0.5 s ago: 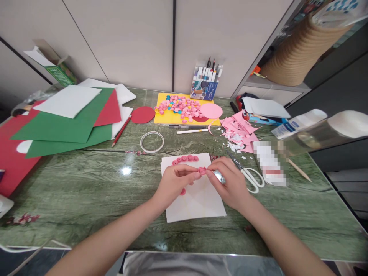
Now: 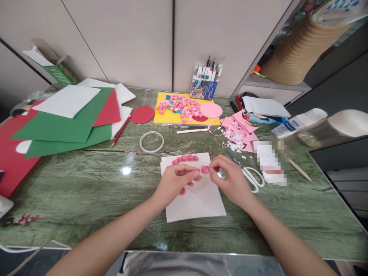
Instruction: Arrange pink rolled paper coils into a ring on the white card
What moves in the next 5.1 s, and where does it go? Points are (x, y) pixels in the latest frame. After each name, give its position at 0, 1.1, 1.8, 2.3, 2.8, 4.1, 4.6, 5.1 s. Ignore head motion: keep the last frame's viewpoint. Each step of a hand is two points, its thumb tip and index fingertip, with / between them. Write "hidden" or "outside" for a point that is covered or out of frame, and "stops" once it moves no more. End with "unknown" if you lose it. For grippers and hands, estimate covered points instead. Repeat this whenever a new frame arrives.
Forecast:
pink rolled paper coil: (205, 169) (202, 161) stops
left hand: (199, 172)/(200, 173) (186, 170)/(194, 160) (190, 169)/(198, 159) (192, 170)/(200, 161) (196, 171)/(201, 160) (197, 172)/(203, 162) (198, 168)/(203, 153) (160, 148)/(161, 148)
right hand: (211, 169)/(212, 174) (201, 160)/(207, 167) (201, 159)/(206, 166) (203, 159)/(206, 166) (204, 159)/(205, 165) (204, 153)/(207, 159) (207, 153)/(207, 160) (211, 153)/(212, 160)

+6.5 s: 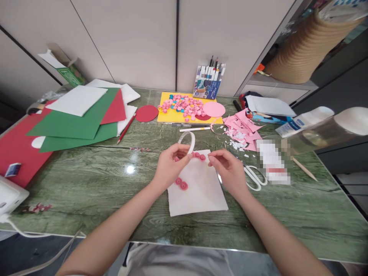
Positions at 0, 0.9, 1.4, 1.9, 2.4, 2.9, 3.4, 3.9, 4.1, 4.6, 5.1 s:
white tape roll: (186, 143) (166, 135) (173, 138) (183, 142) (184, 146) (185, 146) (185, 146) (185, 146) (185, 147) (187, 150) (190, 151)
left hand: (193, 155)/(191, 151) (174, 145)/(175, 140) (176, 146)/(177, 140) (190, 156)/(187, 153) (195, 160)/(192, 157) (195, 161)/(193, 158) (196, 161)/(193, 157) (195, 161)/(194, 158) (196, 162)/(195, 158) (196, 164)/(198, 162) (197, 167)/(198, 169)
right hand: (210, 158)/(208, 158) (235, 157)/(230, 154) (243, 144)/(241, 134) (220, 154)/(216, 138) (205, 163)/(198, 153) (205, 164)/(203, 158) (204, 164)/(201, 157) (205, 164)/(202, 161) (209, 159)/(206, 156) (206, 162)/(204, 161) (207, 164)/(207, 167)

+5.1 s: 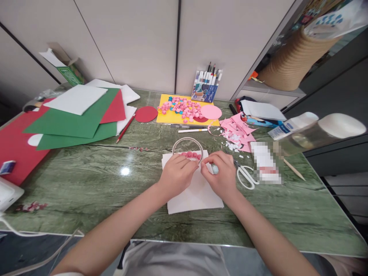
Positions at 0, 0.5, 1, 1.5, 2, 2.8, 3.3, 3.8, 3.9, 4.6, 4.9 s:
white tape roll: (188, 151) (188, 150) (188, 148) (181, 151) (182, 154) (185, 149) (185, 149) (176, 141) (168, 137) (159, 136) (159, 136)
small piece of white tape: hidden hidden hidden hidden hidden hidden hidden (211, 151) (212, 150) (196, 158) (196, 158)
left hand: (195, 166)/(196, 168) (196, 164)/(197, 166) (197, 162)/(197, 163) (190, 159)/(188, 160) (193, 162)/(193, 159) (195, 164)/(192, 168) (195, 164)/(193, 166) (185, 152)/(185, 154) (177, 145)/(177, 147) (192, 158)/(196, 156) (192, 159)/(196, 157)
right hand: (204, 163)/(205, 166) (205, 162)/(206, 165) (205, 159)/(205, 163) (202, 159)/(201, 148) (198, 163)/(196, 162) (200, 165)/(201, 169) (199, 163)/(198, 169) (213, 151)/(210, 152) (215, 151)/(212, 151) (204, 164)/(196, 160) (204, 164)/(196, 159)

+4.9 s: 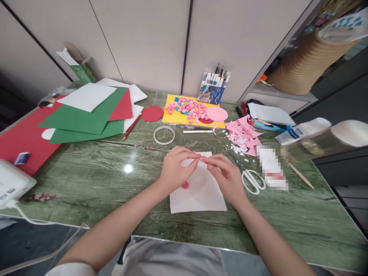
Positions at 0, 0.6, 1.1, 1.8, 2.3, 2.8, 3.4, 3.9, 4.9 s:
pink rolled paper coil: hidden hidden hidden hidden hidden (195, 120) (210, 162) stops
small piece of white tape: (201, 159) (201, 161) (200, 165) (199, 166) (199, 160) (187, 146) hidden hidden hidden
left hand: (197, 160)/(201, 158) (198, 163)/(199, 164) (198, 168)/(198, 170) (197, 167)/(198, 169) (196, 162)/(199, 161) (187, 150)/(186, 150) (207, 171)/(206, 170) stops
right hand: (209, 165)/(201, 160) (210, 167)/(201, 162) (210, 169)/(201, 167) (214, 165)/(207, 157) (202, 128)/(199, 126) (194, 120)/(194, 122) (213, 167)/(210, 163) (214, 169)/(211, 164) (214, 170)/(210, 164)

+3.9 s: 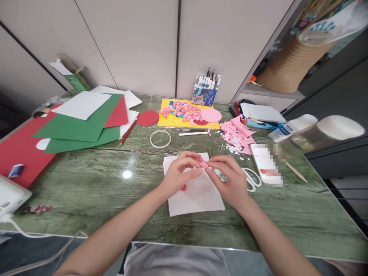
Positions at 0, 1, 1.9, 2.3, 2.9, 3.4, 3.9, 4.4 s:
left hand: (202, 171)/(202, 171) (202, 169)/(202, 170) (203, 168)/(199, 170) (199, 163)/(200, 164) (198, 163)/(199, 162) (202, 166)/(200, 167) stops

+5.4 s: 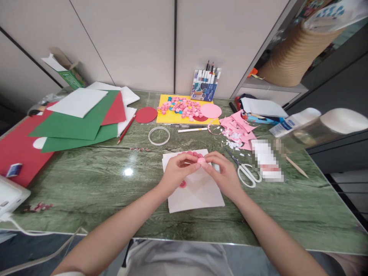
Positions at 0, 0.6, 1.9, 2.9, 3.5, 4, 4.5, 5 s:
left hand: (201, 165)/(200, 163) (201, 165)/(201, 163) (201, 163)/(200, 164) (201, 163)/(199, 163) (196, 159)/(195, 158) (197, 161)/(196, 160) (195, 167)/(202, 164) (196, 170)/(203, 167)
right hand: (202, 165)/(201, 165) (205, 166)/(203, 164) (204, 165)/(203, 164) (203, 165)/(202, 166) (244, 142)/(237, 142) (223, 147)/(222, 148) (205, 161)/(205, 165) (206, 165)/(206, 168)

